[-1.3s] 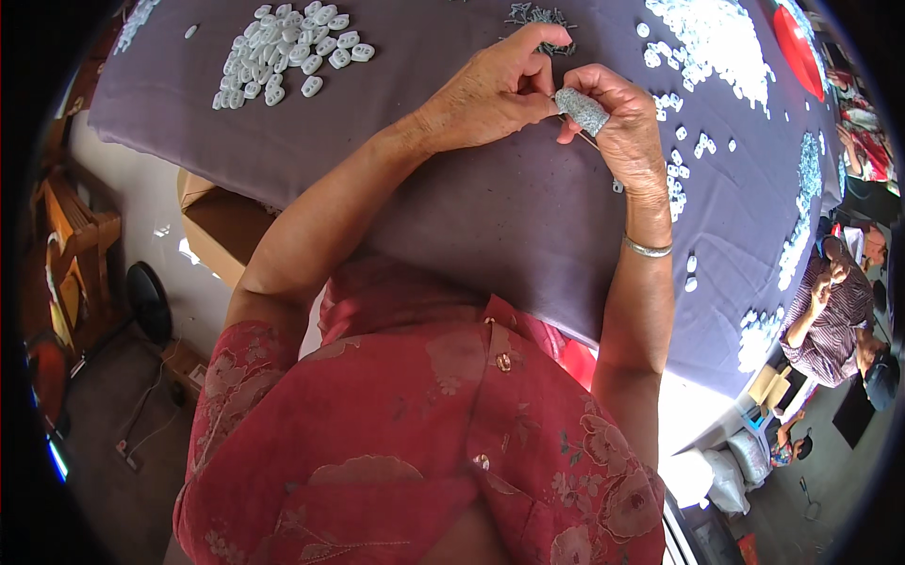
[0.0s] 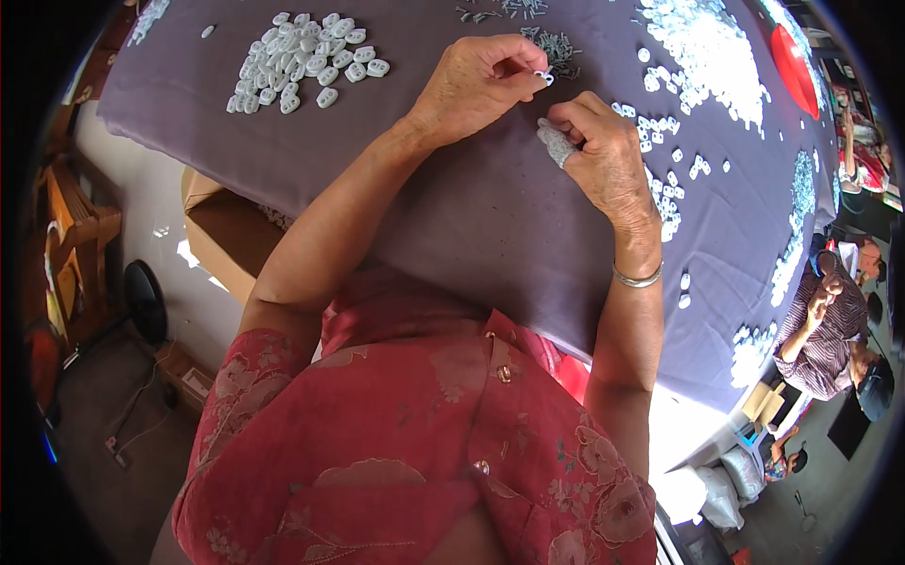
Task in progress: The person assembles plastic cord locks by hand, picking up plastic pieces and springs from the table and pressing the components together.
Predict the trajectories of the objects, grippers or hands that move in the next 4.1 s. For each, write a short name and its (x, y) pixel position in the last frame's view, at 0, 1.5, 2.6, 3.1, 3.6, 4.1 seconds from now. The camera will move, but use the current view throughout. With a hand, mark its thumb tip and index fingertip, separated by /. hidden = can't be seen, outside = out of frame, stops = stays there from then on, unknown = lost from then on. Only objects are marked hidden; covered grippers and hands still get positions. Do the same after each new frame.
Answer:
white plastic cord lock insert: (544, 76) (563, 104) (560, 83) (568, 107) (570, 115) (569, 117)
white oval cord lock housing: hidden (574, 132) hidden (592, 103) (590, 95) (578, 99)
left hand: (541, 80)/(541, 74) (556, 105)/(558, 104) (553, 73)/(558, 74) (560, 98)/(574, 83) (561, 107)/(576, 85) (563, 111)/(575, 85)
right hand: (552, 132)/(554, 114) (584, 125)/(583, 106) (583, 134)/(586, 125) (592, 111)/(593, 105) (606, 106)/(598, 86) (595, 108)/(588, 93)

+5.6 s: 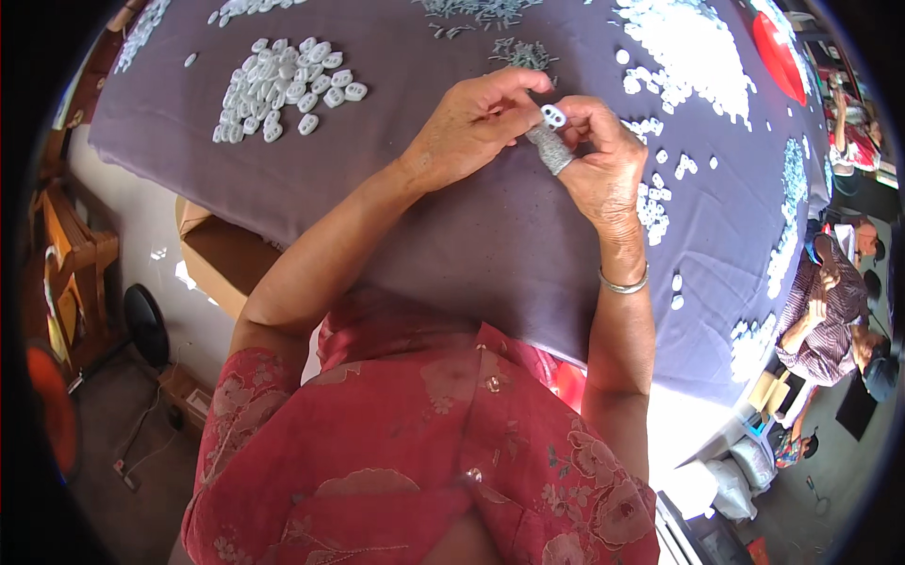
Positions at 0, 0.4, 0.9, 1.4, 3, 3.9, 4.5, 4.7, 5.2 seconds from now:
white oval cord lock housing: (553, 116) (536, 126) hidden hidden (329, 97) hidden hidden hidden hidden
bunch of small white plastic pieces: (652, 209) (652, 209) (652, 209) (652, 209) (652, 209) (652, 209) (682, 216) (681, 162) (733, 100)
left hand: (538, 116)/(545, 92) (534, 119)/(542, 107) (528, 129)/(544, 108) (510, 126)/(543, 103) (320, 98)/(320, 85) (522, 166)/(541, 152) (512, 176)/(555, 166) stops
right hand: (539, 130)/(558, 110) (525, 135)/(541, 110) (509, 142)/(537, 134) (503, 146)/(529, 150) (500, 162)/(519, 162) (638, 143)/(640, 125) (583, 193)/(593, 171) (629, 163)/(628, 146) (710, 116)/(714, 104)

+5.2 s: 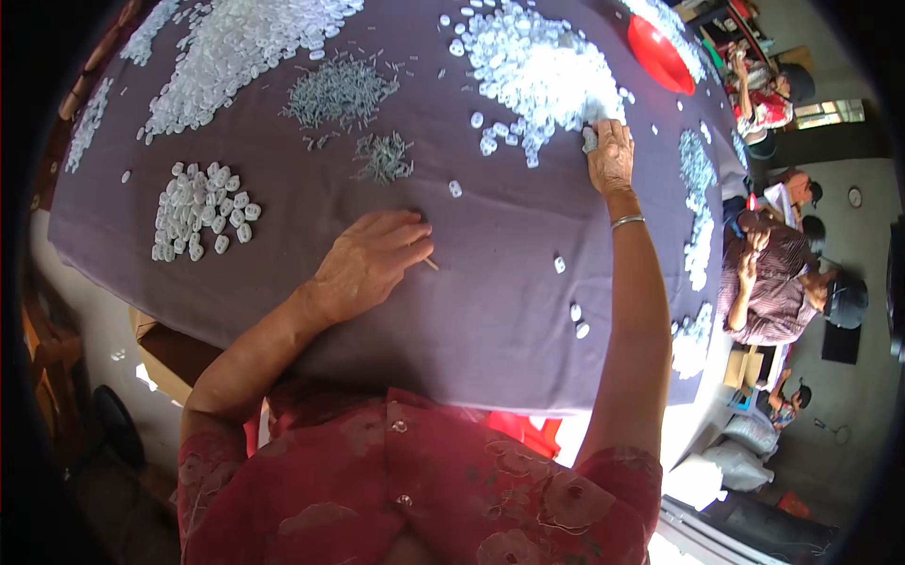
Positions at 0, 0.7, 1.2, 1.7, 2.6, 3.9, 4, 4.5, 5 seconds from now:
wooden toothpick: (430, 263) (430, 263) (430, 263) (430, 263) (406, 245) (403, 273) stops
handful of white plastic cord lock parts: hidden (555, 79) (545, 148) (533, 215) stops
white plastic cord lock insert: hidden hidden hidden hidden hidden hidden hidden (500, 198) (430, 228)
left hand: (399, 260)/(425, 245) (400, 261)/(426, 244) (403, 256)/(428, 242) (402, 255)/(418, 247) (464, 429)/(473, 432) (393, 230)/(415, 219) (391, 224)/(412, 213) (395, 227)/(413, 212) (421, 234)/(436, 228)
right hand: (593, 140)/(594, 128) (526, 94)/(539, 73) (517, 172)/(526, 145) (475, 243)/(480, 231) (418, 259)/(418, 243) (521, 215)/(510, 199) (519, 219)/(507, 203) (505, 206)/(506, 194) (439, 246)/(435, 230)

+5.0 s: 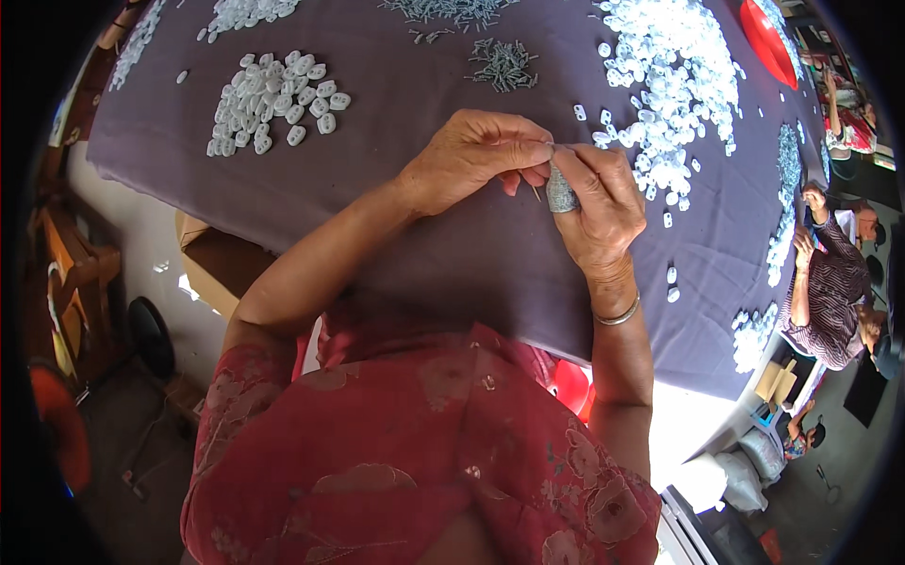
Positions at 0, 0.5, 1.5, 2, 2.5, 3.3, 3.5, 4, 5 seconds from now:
white plastic cord lock insert: (552, 147) (550, 153) (543, 156) (544, 155) (461, 51) (492, 74) (511, 96) (519, 107) (513, 105)
small metal spring: hidden hidden hidden hidden hidden (525, 65) (529, 85) (521, 100) (522, 95)
left hand: (542, 151)/(556, 149) (539, 154)/(549, 150) (533, 157)/(554, 152) (536, 157)/(557, 158) (453, 52)/(470, 52) (479, 64)/(491, 68) (502, 87)/(511, 92) (511, 103)/(522, 109) (507, 98)/(519, 108)
right hand: (556, 169)/(560, 150) (565, 160)/(570, 143) (541, 175)/(549, 165) (552, 162)/(566, 147) (536, 117)/(535, 105) (517, 55)/(514, 49) (541, 75)/(533, 68) (533, 90)/(526, 76) (522, 93)/(520, 86)

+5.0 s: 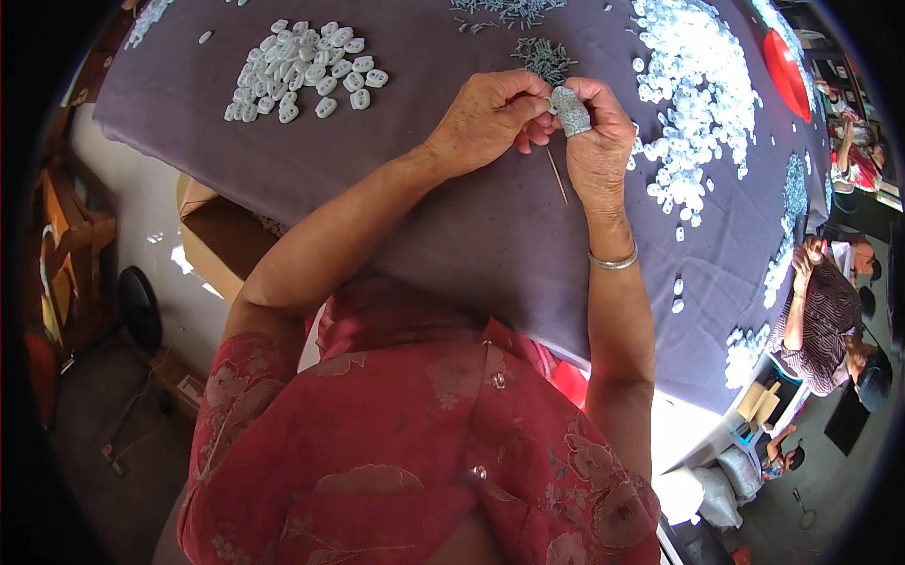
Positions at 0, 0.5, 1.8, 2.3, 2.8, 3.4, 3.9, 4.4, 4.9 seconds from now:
white oval cord lock housing: hidden hidden hidden hidden hidden (609, 148) (614, 158) (608, 156) (589, 83)
left hand: (546, 98)/(556, 109) (545, 99)/(553, 108) (538, 88)/(547, 90) (546, 98)/(554, 99) stops
right hand: (560, 96)/(559, 89) (593, 94)/(584, 88) (623, 120)/(623, 109) (630, 152)/(630, 136) (624, 154)/(629, 141) (625, 161)/(612, 133) (639, 164)/(634, 140) (617, 161)/(622, 151) (598, 95)/(597, 77)

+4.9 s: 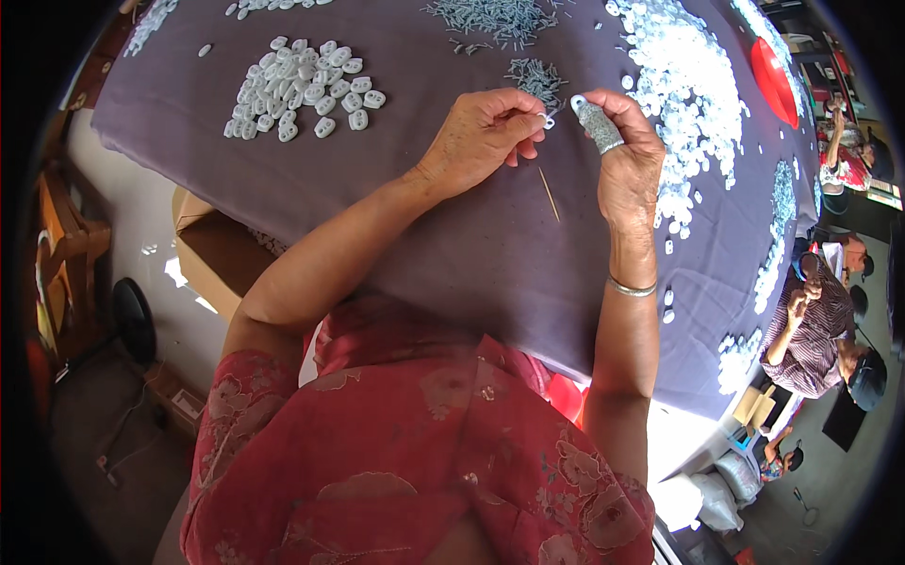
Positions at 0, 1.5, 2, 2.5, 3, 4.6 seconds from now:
white oval cord lock housing: (578, 103) (557, 111) (547, 114) (540, 119) (546, 123) hidden
right hand: (587, 115)/(586, 97) (569, 121)/(569, 101) (561, 124)/(559, 104) (557, 127)/(547, 109) (539, 145)/(546, 120) (520, 156)/(541, 141)

